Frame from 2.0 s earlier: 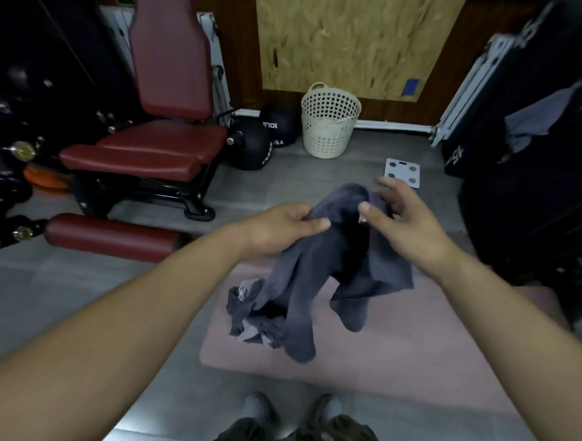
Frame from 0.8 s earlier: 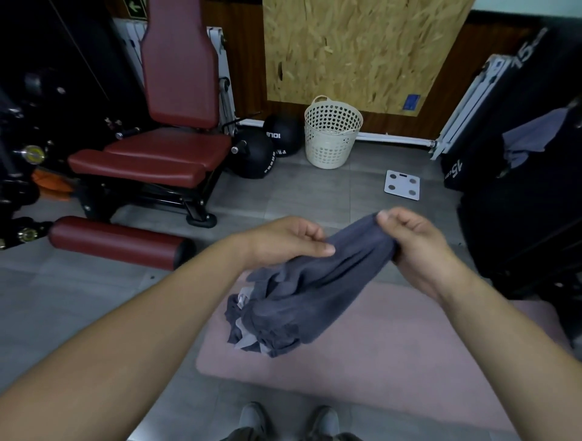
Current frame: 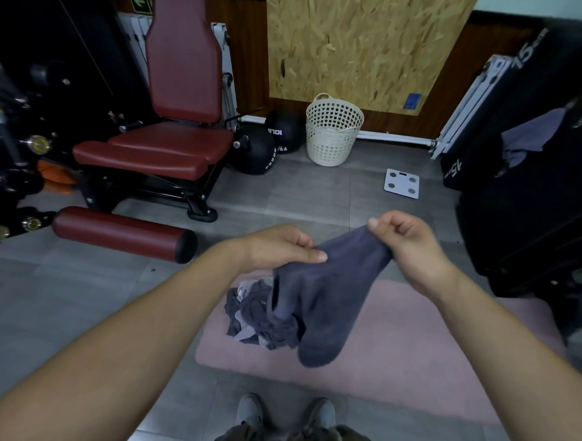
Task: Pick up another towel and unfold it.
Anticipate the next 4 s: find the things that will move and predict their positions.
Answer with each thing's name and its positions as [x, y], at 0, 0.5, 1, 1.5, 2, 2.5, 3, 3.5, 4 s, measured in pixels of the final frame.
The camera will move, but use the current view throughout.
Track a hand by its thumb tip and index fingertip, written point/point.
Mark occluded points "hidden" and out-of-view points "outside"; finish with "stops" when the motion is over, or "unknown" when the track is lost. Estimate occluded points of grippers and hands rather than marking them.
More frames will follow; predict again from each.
dark grey towel: [329, 289] [314, 299] [337, 280] [319, 263] [315, 250] [339, 297] [325, 261] [348, 269] [345, 267]
left hand: [326, 259]/[314, 265] [316, 252]/[316, 261] [282, 266]/[285, 255] [295, 206]/[289, 203] [218, 148]/[214, 157] [347, 241]/[355, 229] [300, 192]/[300, 192] [355, 227]/[358, 222] [307, 196]/[304, 197]
right hand: [365, 219]/[375, 234] [352, 240]/[351, 248] [373, 229]/[373, 235] [376, 221]/[377, 226] [377, 240]/[411, 255] [358, 225]/[361, 239] [392, 224]/[408, 246] [365, 214]/[365, 213] [415, 225]/[413, 245]

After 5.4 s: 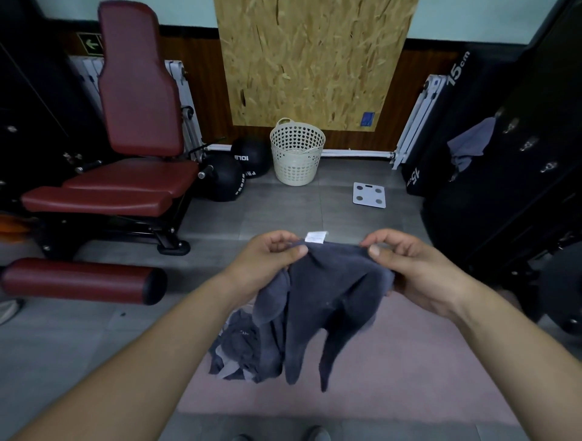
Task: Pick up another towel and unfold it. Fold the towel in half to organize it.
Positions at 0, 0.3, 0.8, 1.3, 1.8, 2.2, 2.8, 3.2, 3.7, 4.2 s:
dark grey towel: [323, 291] [310, 318] [315, 324] [318, 316] [330, 318] [326, 304] [303, 287] [290, 258] [304, 286] [298, 289]
left hand: [305, 250]/[304, 245] [310, 262]/[308, 246] [316, 270]/[318, 257] [318, 256]/[332, 256] [330, 271]/[336, 256] [324, 248]/[333, 244] [249, 192]/[253, 194] [228, 189]/[237, 186] [208, 192]/[215, 191] [206, 220]/[215, 223]
right hand: [368, 254]/[362, 253] [350, 287]/[333, 258] [340, 274]/[334, 270] [333, 265]/[327, 264] [323, 256]/[347, 258] [345, 230]/[344, 256] [370, 298]/[372, 296] [387, 259]/[381, 260] [373, 280]/[397, 292] [403, 301]/[413, 301]

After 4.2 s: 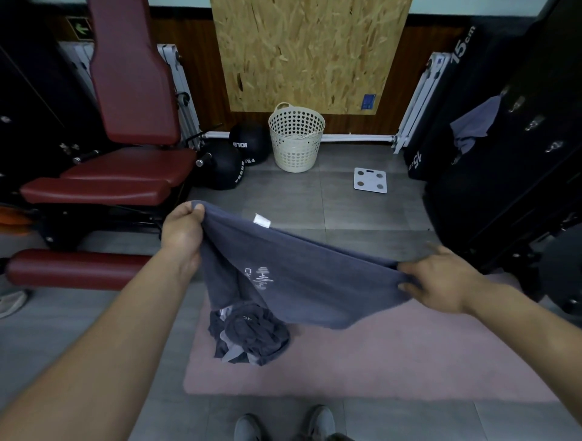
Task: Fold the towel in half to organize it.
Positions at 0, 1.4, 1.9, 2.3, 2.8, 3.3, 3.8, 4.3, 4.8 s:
dark grey towel: [296, 273] [302, 243] [303, 240] [313, 258] [302, 291] [299, 309] [296, 294] [279, 256] [302, 241]
left hand: [201, 207]/[211, 209] [170, 190]/[174, 193] [170, 194]/[181, 202] [186, 204]/[194, 207] [311, 246]/[318, 245] [304, 247]/[317, 240] [304, 251]/[312, 241] [252, 193]/[263, 191] [226, 187]/[241, 188]
right hand: [401, 283]/[411, 283] [423, 191]/[426, 176] [432, 183]/[423, 193] [428, 194]/[423, 208] [316, 240]/[308, 252] [326, 236]/[322, 245] [326, 239]/[310, 251] [338, 263]/[348, 268] [351, 221]/[364, 220]

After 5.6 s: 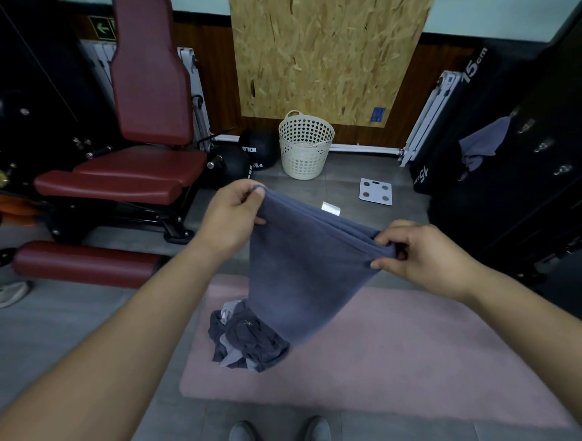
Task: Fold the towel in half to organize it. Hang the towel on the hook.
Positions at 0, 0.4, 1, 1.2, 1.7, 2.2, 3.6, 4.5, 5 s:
dark grey towel: [307, 262] [318, 254] [333, 272] [344, 273] [336, 342] [329, 298] [318, 278] [310, 284] [321, 289]
left hand: [256, 188]/[268, 194] [258, 194]/[269, 200] [277, 224]/[273, 216] [285, 225]/[281, 220] [280, 343]/[298, 276] [283, 249]/[284, 245] [283, 252]/[278, 232] [272, 255]/[262, 241] [282, 270]/[277, 260]
right hand: [371, 266]/[380, 258] [383, 245]/[394, 250] [395, 222]/[405, 228] [397, 211]/[404, 223] [364, 321]/[352, 317] [394, 254]/[370, 251] [357, 281]/[360, 252] [368, 265]/[363, 258] [372, 293]/[376, 285]

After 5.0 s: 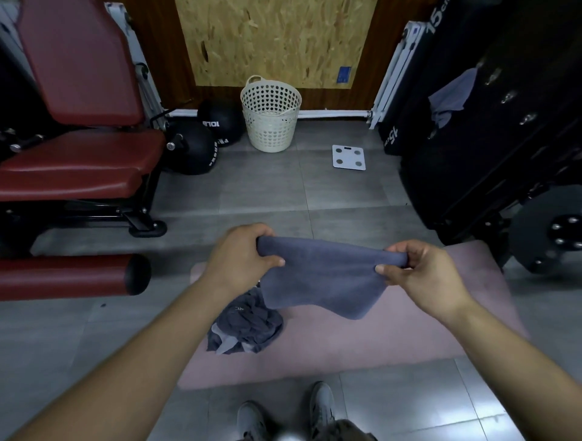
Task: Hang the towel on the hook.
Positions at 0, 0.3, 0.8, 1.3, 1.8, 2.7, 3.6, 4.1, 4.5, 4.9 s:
dark grey towel: [326, 275] [371, 268] [480, 224] [462, 144] [442, 62] [472, 82] [469, 92] stops
left hand: [280, 260]/[273, 251] [326, 247]/[314, 239] [432, 205]/[437, 202] [434, 147]/[439, 139] [460, 57]/[480, 46] [480, 73]/[482, 68] [471, 86]/[482, 83] [472, 84]/[486, 82] [478, 82]/[485, 82] [476, 84]/[482, 86]
right hand: [378, 271]/[383, 263] [426, 260]/[433, 258] [539, 208]/[540, 205] [492, 117]/[493, 112] [464, 63]/[462, 54] [491, 85]/[487, 80] [479, 91]/[489, 84] [482, 88]/[490, 87] [479, 91]/[489, 89] [474, 93]/[486, 91]

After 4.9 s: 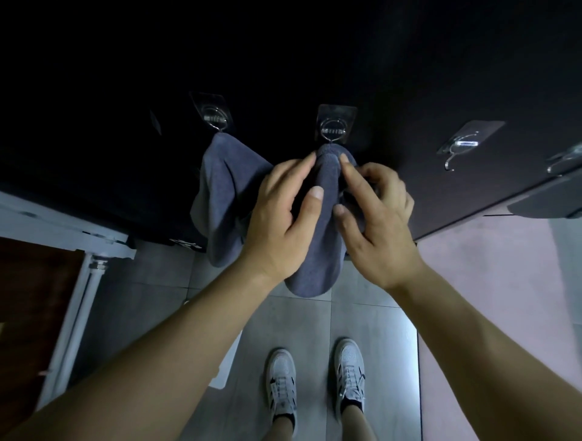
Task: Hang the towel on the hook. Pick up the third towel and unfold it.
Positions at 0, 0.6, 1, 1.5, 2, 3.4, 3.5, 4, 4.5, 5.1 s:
dark grey towel: [326, 223] [349, 219] [349, 219] hidden hidden hidden hidden hidden hidden hidden
left hand: [314, 187]/[311, 155] [342, 223]/[348, 200] outside outside unknown
right hand: [343, 204]/[346, 161] [392, 291]/[404, 254] outside outside unknown

